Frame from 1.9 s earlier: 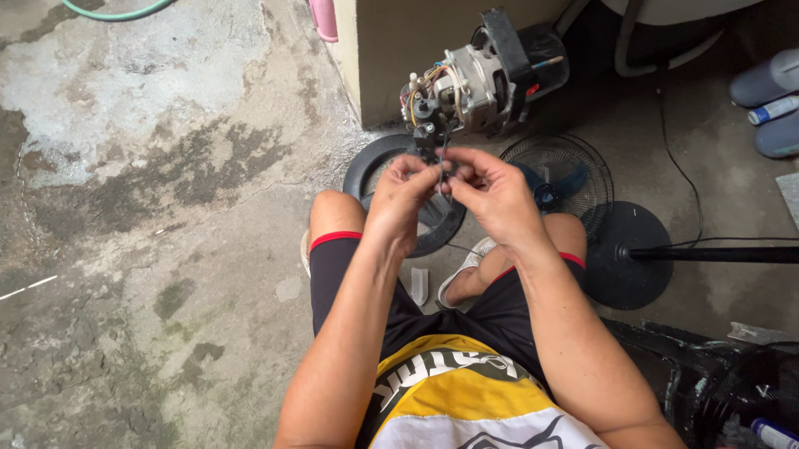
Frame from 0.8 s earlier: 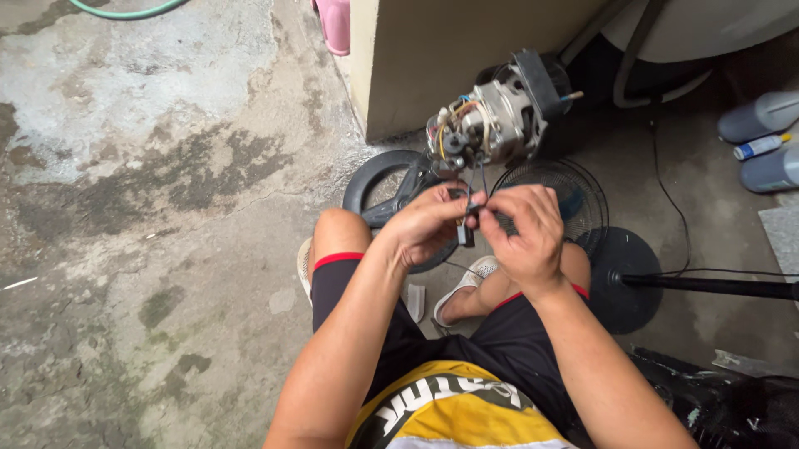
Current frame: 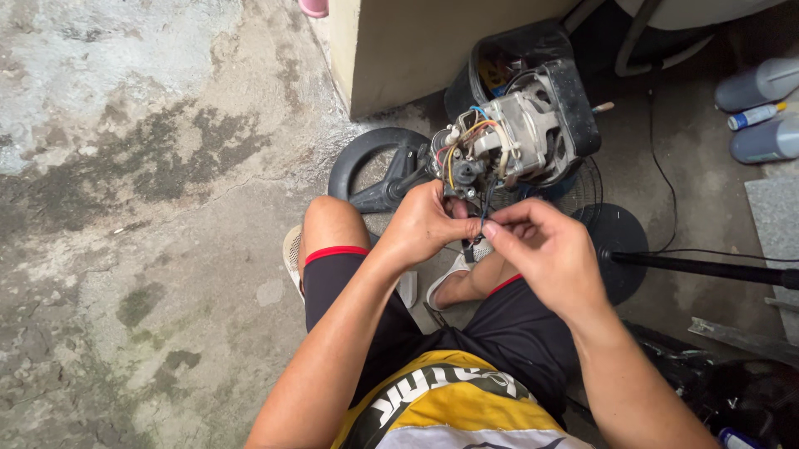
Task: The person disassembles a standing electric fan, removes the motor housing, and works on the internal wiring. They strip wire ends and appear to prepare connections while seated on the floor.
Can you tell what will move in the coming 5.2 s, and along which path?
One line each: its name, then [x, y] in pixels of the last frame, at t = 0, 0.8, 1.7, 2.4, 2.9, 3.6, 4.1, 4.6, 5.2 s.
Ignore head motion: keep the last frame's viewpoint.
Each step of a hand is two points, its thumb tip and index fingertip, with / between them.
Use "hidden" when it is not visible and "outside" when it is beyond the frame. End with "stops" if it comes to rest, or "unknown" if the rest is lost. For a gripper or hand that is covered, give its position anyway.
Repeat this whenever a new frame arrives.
black capacitor with fan motor wires: [477, 237] [478, 264] [480, 239] [485, 237] [496, 231] [480, 221] [475, 209] [485, 228] [486, 225]
left hand: [484, 225]/[470, 212] [471, 264]/[479, 246] [469, 240]/[477, 232] [470, 246]/[489, 239] [483, 252]/[504, 251] [455, 210]/[441, 193] [463, 218]/[452, 201] [457, 243]/[481, 211] [448, 252]/[484, 216]
right hand: [497, 234]/[498, 226] [481, 273]/[487, 260] [491, 228]/[488, 225] [481, 207]/[478, 211] [486, 205]/[479, 212] [505, 215]/[502, 207] [481, 220]/[486, 206] [488, 224]/[485, 224] [486, 224]/[485, 220]

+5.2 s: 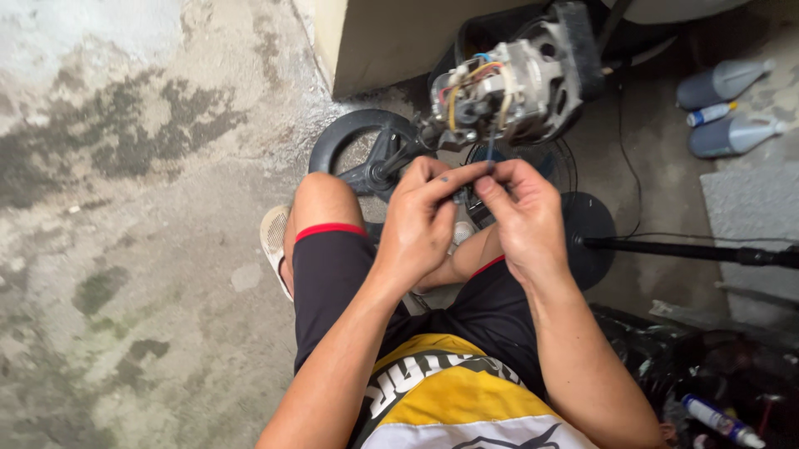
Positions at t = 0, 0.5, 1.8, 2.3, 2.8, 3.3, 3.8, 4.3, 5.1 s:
black capacitor with fan motor wires: [482, 177] [490, 173] [499, 162] [492, 170] [482, 180] [481, 181] [489, 180] [481, 186] [494, 184]
left hand: [444, 205]/[482, 163] [445, 208]/[480, 170] [500, 184]/[489, 163] [495, 184]/[477, 167] [474, 186]/[477, 170] [466, 174]/[475, 155] [479, 179]/[475, 170] [469, 202]/[463, 182] [471, 184]/[463, 179]
right hand: [480, 179]/[479, 175] [502, 173]/[500, 175] [519, 173]/[512, 157] [515, 168]/[512, 154] [509, 176]/[520, 164] [506, 180]/[513, 149] [508, 173]/[518, 140] [488, 189]/[501, 174] [511, 198]/[524, 182]

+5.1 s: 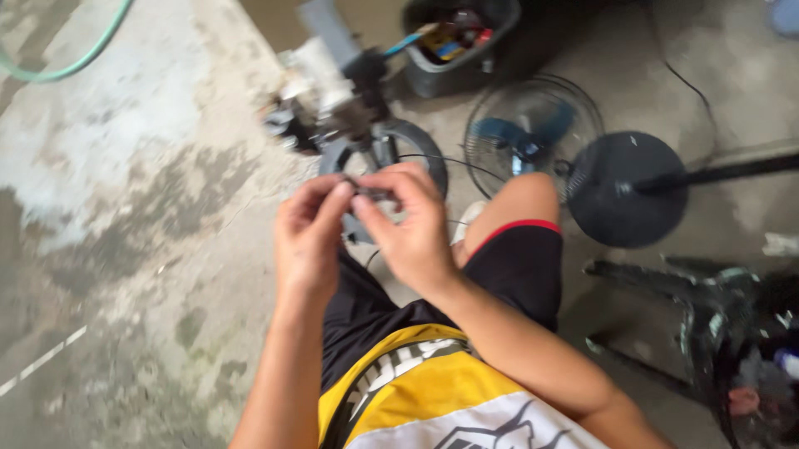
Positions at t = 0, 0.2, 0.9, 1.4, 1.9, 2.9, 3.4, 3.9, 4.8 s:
left hand: [342, 192]/[344, 187] [342, 190]/[346, 178] [335, 196]/[342, 175] [349, 188]/[353, 175] [328, 197]/[326, 182] [338, 184]/[335, 175] [335, 184]/[340, 171] [347, 181]/[358, 173] [327, 186]/[326, 175]
right hand: [358, 201]/[363, 184] [352, 197]/[355, 189] [372, 188]/[361, 189] [370, 186]/[371, 174] [357, 180]/[354, 169] [357, 188]/[347, 165] [356, 187]/[342, 158] stops

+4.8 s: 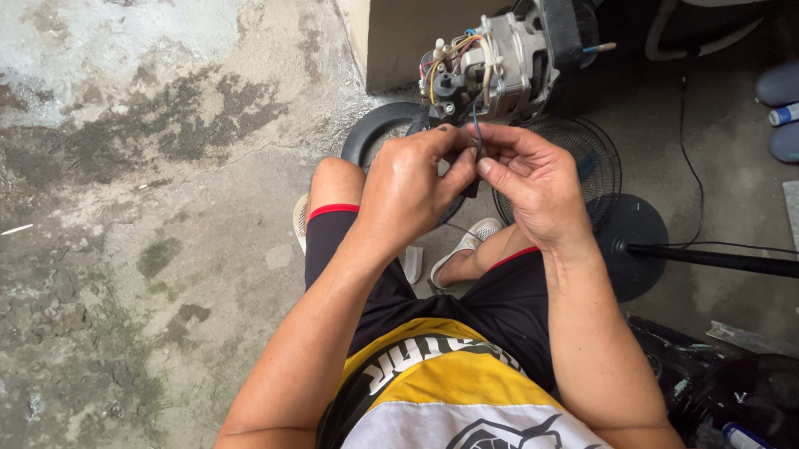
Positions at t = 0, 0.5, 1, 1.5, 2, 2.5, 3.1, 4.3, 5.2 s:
black capacitor with fan motor wires: [474, 170] [475, 170] [476, 157] [474, 146] [473, 151] [473, 149] [458, 155] [466, 158] [455, 166]
left hand: [474, 156]/[469, 145] [473, 156]/[471, 145] [477, 157]/[463, 149] [472, 148]/[458, 139] [474, 161]/[470, 152] [479, 159]/[464, 152] [458, 156]/[454, 157] [468, 148]/[460, 143] [454, 160]/[451, 175]
right hand: [482, 164]/[478, 129] [483, 165]/[479, 134] [482, 166]/[480, 142] [486, 146]/[484, 141] [490, 146]/[486, 143] [482, 148]/[482, 142] [464, 164]/[469, 153] [475, 152]/[477, 145] [468, 164]/[462, 155]

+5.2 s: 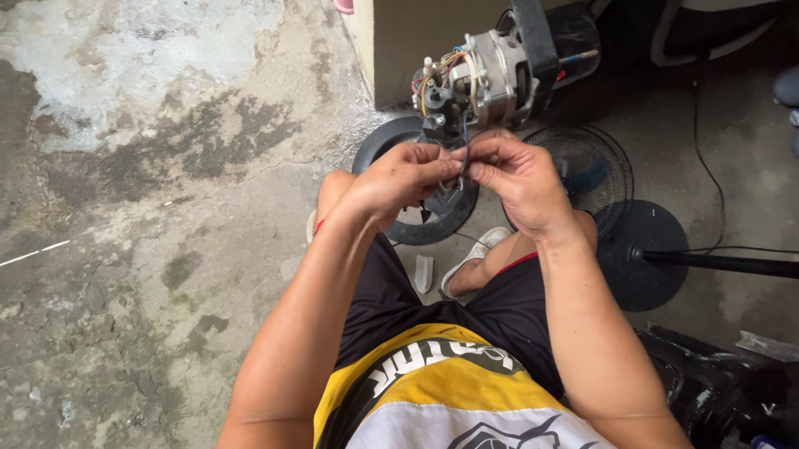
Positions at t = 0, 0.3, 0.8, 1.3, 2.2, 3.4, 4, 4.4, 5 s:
black capacitor with fan motor wires: [459, 172] [462, 173] [464, 163] [461, 154] [458, 167] [462, 158] [479, 151] [470, 156] [478, 150]
left hand: [458, 166]/[456, 181] [458, 167]/[458, 182] [458, 172]/[456, 150] [454, 149]/[443, 145] [458, 163]/[458, 169] [460, 147]/[451, 145] [482, 161]/[479, 134] [476, 159]/[473, 153] [474, 169]/[471, 157]
right hand: [471, 170]/[465, 160] [471, 173]/[472, 165] [471, 161]/[470, 165] [487, 154]/[476, 145] [466, 151]/[464, 150] [467, 158]/[462, 136] [478, 159]/[485, 154] [483, 169]/[510, 119] [484, 154]/[500, 120]

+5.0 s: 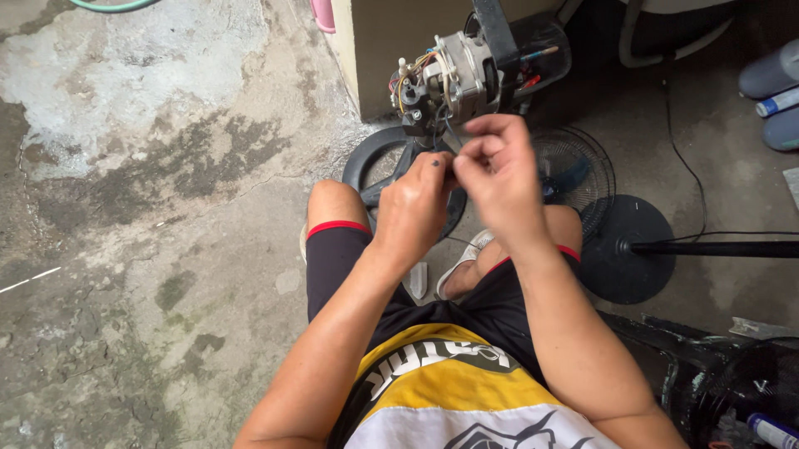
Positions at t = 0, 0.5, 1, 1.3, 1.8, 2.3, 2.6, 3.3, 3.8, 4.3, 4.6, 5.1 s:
black capacitor with fan motor wires: [452, 156] [442, 159] [438, 142] [442, 158] [443, 163] [452, 157] [450, 164] [451, 151] [447, 152] [444, 163] [444, 166] [358, 116]
left hand: [450, 174]/[446, 163] [436, 162]/[441, 170] [420, 140]/[417, 143] [436, 155]/[424, 153] [437, 159]/[432, 154] [449, 168]/[449, 153] [448, 170]/[445, 161] [447, 168]/[451, 149] [440, 148]/[451, 153] [439, 145]/[442, 152] [427, 137]/[425, 144] [339, 94]/[348, 97]
right hand: [457, 158]/[469, 126] [450, 160]/[458, 149] [450, 136]/[447, 128] [442, 157]/[435, 144] [451, 164]/[446, 146] [455, 166]/[466, 158] [461, 170]/[461, 169] [455, 146]/[465, 120] [448, 166]/[456, 140] [450, 162]/[454, 135] [449, 152]/[449, 134] [490, 148]/[484, 133]

